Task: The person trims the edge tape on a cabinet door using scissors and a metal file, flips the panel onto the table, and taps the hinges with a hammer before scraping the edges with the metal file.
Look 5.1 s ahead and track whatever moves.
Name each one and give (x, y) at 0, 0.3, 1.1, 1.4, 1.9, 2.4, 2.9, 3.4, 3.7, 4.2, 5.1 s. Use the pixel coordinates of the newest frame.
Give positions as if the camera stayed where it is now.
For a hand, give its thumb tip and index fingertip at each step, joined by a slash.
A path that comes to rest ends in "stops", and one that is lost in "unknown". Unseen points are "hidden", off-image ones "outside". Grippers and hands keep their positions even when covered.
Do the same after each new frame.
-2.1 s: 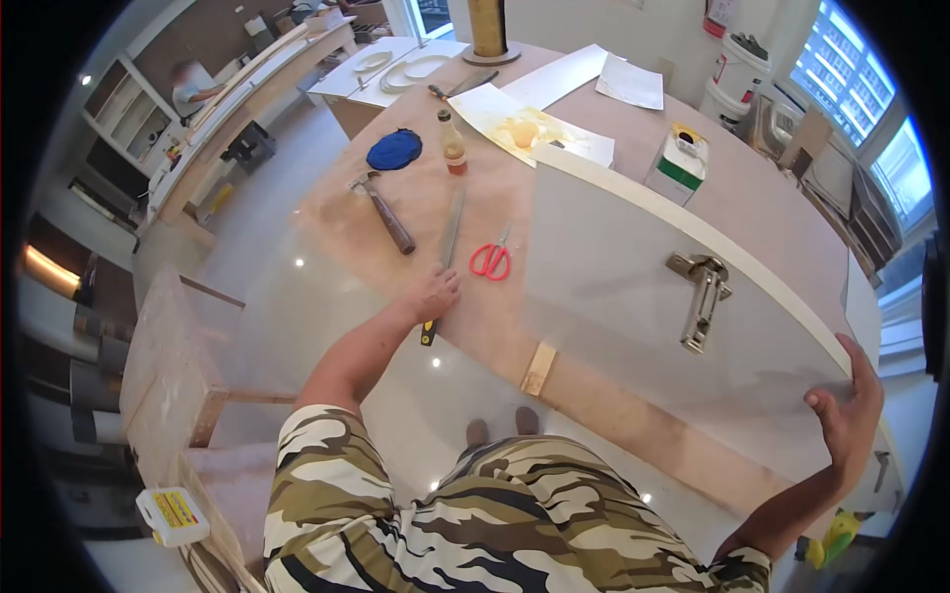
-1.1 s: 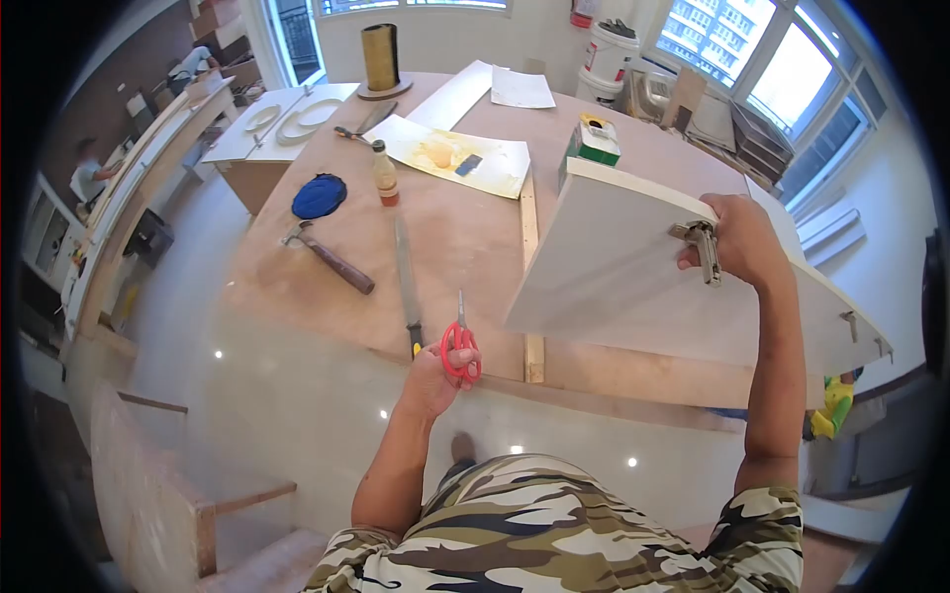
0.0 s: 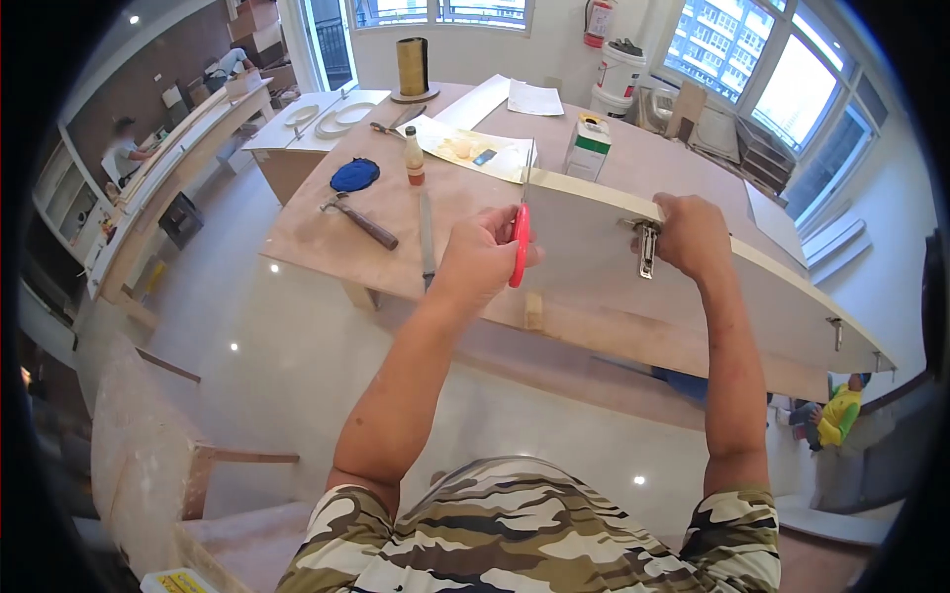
red-handled scissors: (522, 225) (520, 243) (513, 264) (513, 268) (511, 269) (510, 269) (456, 235) (521, 133) (544, 146) (556, 147) (552, 121)
white cabinet door with hinges: (683, 289) (686, 300) (681, 314) (680, 318) (678, 323) (676, 323) (675, 286) (650, 222) (652, 234) (665, 220) (635, 194)
left hand: (538, 251)/(532, 228) (540, 271)/(529, 238) (535, 288)/(526, 279) (531, 292)/(523, 281) (525, 293)/(520, 268) (523, 296)/(520, 270) (458, 252)/(443, 207) (519, 130)/(531, 107) (546, 134)/(554, 117) (557, 134)/(572, 123) (546, 114)/(565, 87)
right hand: (642, 240)/(663, 221) (641, 256)/(666, 237) (641, 267)/(664, 248) (661, 259)/(664, 251) (660, 264)/(665, 257) (660, 262)/(666, 254) (623, 255)/(668, 227) (616, 223)/(673, 189) (617, 253)/(690, 215) (619, 226)/(684, 191) (620, 179)/(669, 157)

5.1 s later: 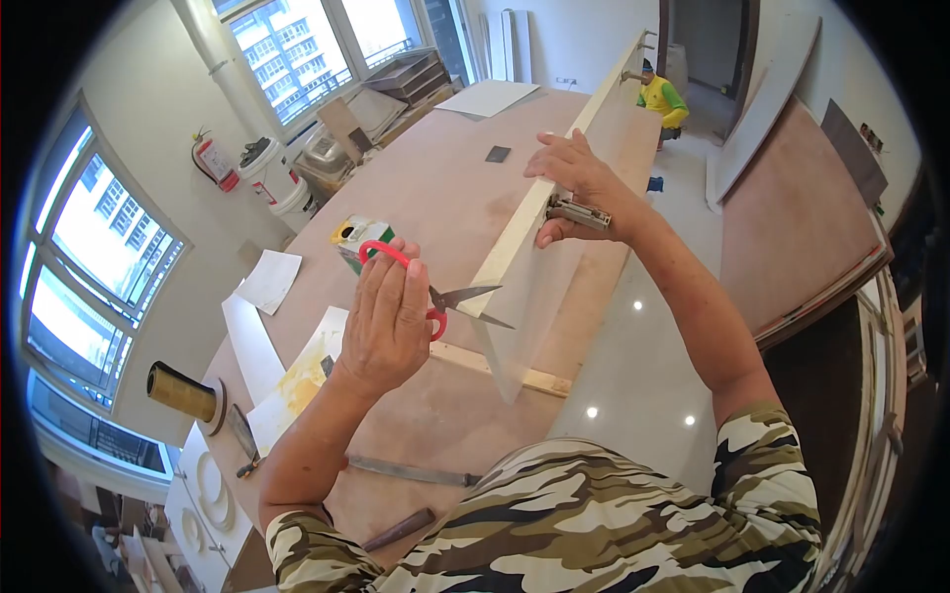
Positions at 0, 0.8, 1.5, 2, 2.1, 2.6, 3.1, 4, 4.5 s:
red-handled scissors: (433, 298) (437, 300) (412, 309) (374, 322) (377, 319) (411, 331) (445, 310) (391, 343) (432, 425)
white cabinet door with hinges: (564, 245) (563, 252) (556, 248) (552, 250) (553, 249) (551, 248) (555, 228) (549, 245) (528, 252)
left hand: (413, 300)/(419, 256) (416, 298)/(417, 261) (389, 313)/(390, 279) (390, 328)/(346, 288) (393, 334)/(348, 293) (401, 344)/(395, 300) (435, 309)/(444, 276) (399, 358)/(377, 331) (434, 434)/(433, 433)

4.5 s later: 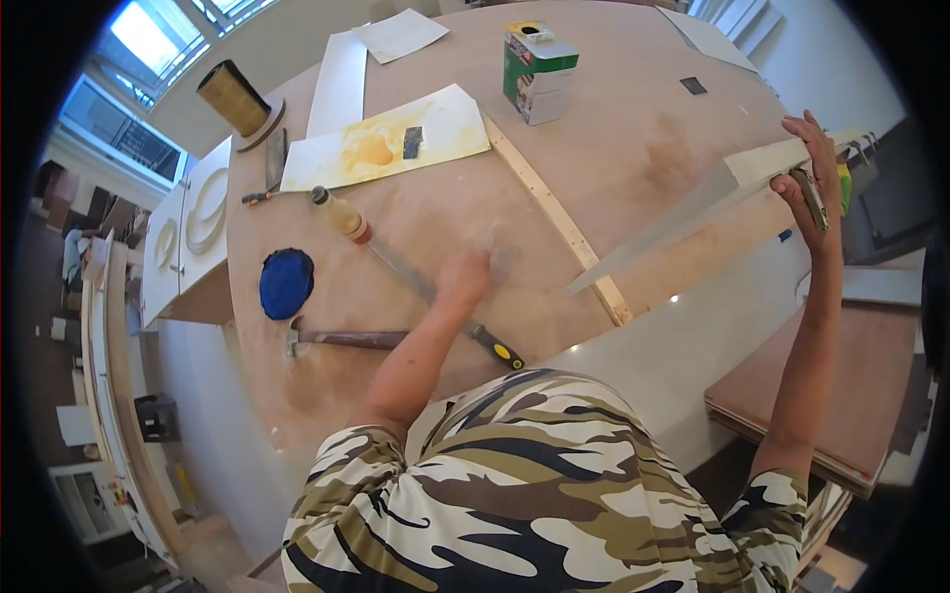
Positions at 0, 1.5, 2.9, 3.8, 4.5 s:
red-handled scissors: (487, 258) (454, 281) stops
metal file with black and yellow handle: (430, 295) (532, 301) (726, 240) (732, 231) (735, 232)
white cabinet door with hinges: (742, 185) (776, 219) (785, 235) (780, 221) (779, 222)
left hand: (480, 267)/(479, 266) (549, 313)/(485, 271) (685, 262)/(667, 175) (684, 258)/(669, 166) (687, 271)/(674, 189)

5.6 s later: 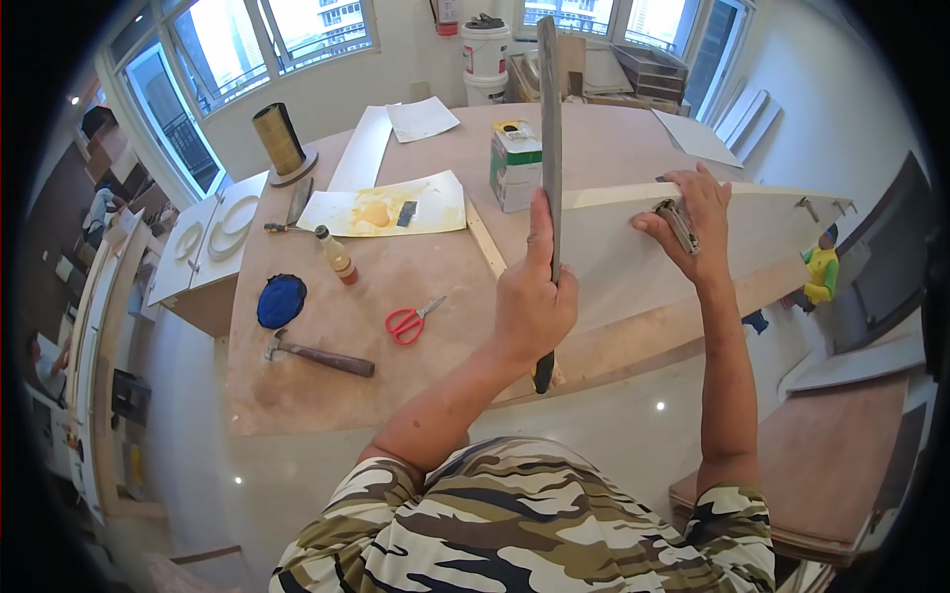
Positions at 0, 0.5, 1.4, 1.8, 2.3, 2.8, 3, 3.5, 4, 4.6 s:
metal file with black and yellow handle: (552, 208) (540, 218) (547, 238) (543, 219) (549, 225) (543, 226) (528, 269) (533, 257) (525, 268) (530, 254)
left hand: (562, 274)/(526, 193) (548, 276)/(514, 202) (545, 297)/(523, 225) (547, 273)/(518, 196) (554, 288)/(524, 212) (550, 289)/(518, 217) (532, 320)/(505, 254) (530, 314)/(508, 246) (525, 318)/(503, 251) (532, 306)/(509, 239)

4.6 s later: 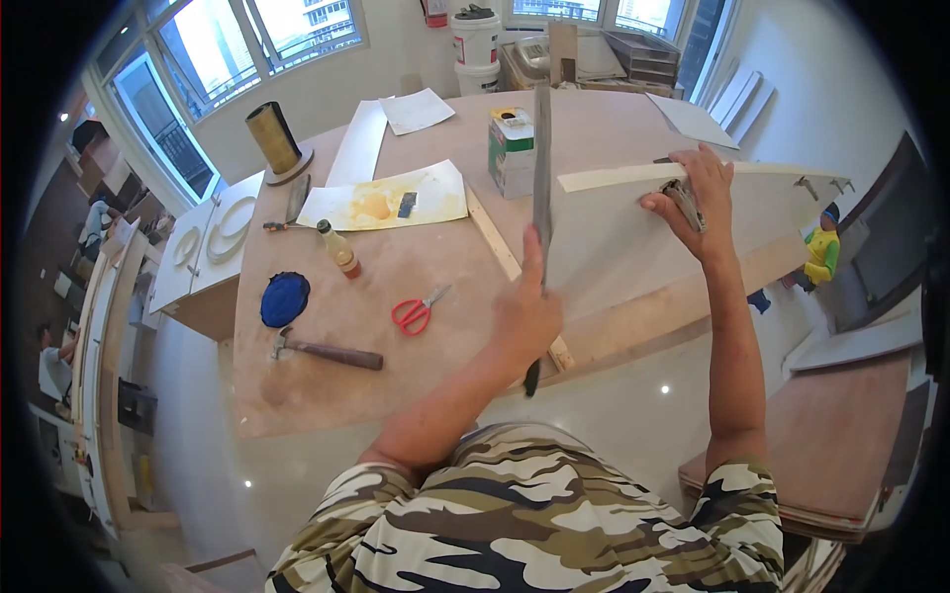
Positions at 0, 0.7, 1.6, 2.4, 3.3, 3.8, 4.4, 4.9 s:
metal file with black and yellow handle: (542, 237) (544, 245) (466, 329) (468, 339) (538, 217) (556, 216) (555, 222) (560, 210)
white cabinet door with hinges: (668, 240) (667, 241) (606, 213) (633, 192) (691, 220) (694, 228) (697, 223) (688, 219)
left hand: (546, 290)/(521, 223) (545, 306)/(525, 239) (456, 365)/(453, 324) (459, 374)/(454, 336) (557, 289)/(521, 217) (562, 280)/(531, 200) (554, 282)/(530, 205) (564, 281)/(537, 201)
right hand: (642, 203)/(676, 156) (645, 207)/(675, 160) (570, 224)/(586, 163) (569, 169)/(574, 158) (591, 195)/(584, 164) (587, 198)/(591, 179) (589, 200)/(595, 181) (586, 194)/(591, 174)

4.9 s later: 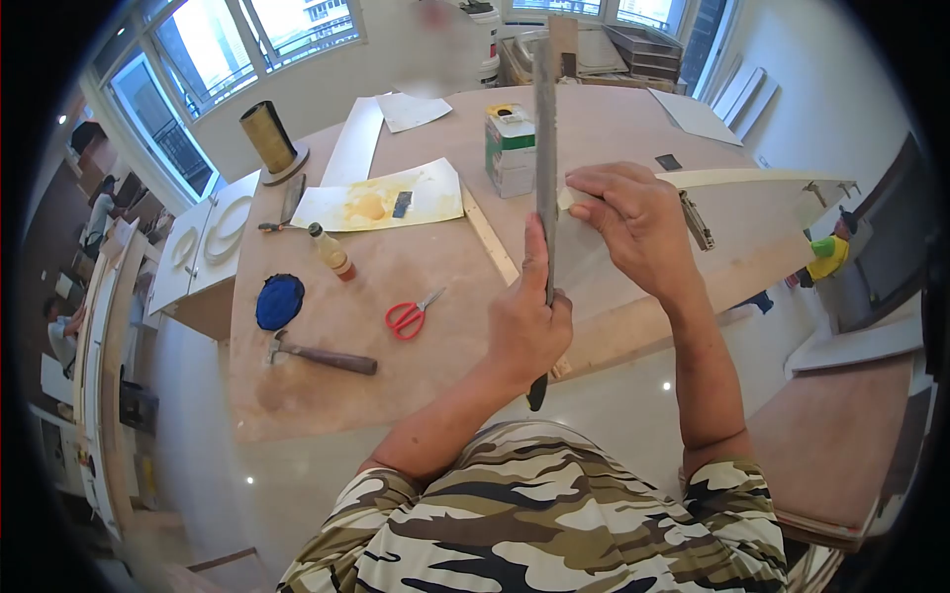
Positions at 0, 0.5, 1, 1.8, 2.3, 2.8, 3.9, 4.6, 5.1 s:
metal file with black and yellow handle: (546, 222) (537, 223) (474, 322) (456, 344) (474, 358) (474, 358) (474, 358) hidden hidden
white cabinet door with hinges: (686, 233) (684, 238) (735, 243) (745, 252) (735, 261) (706, 253) hidden (757, 223) (749, 211)
left hand: (553, 295)/(524, 211) (544, 284)/(513, 203) (465, 345)/(465, 293) (448, 365)/(427, 329) (521, 269)/(514, 229) (457, 225)/(476, 198) unknown
right hand: (576, 205)/(581, 183) (572, 201)/(574, 180) (558, 212)/(579, 198) (546, 207)/(577, 209) (535, 258)/(563, 195) (541, 262)/(555, 189) unknown

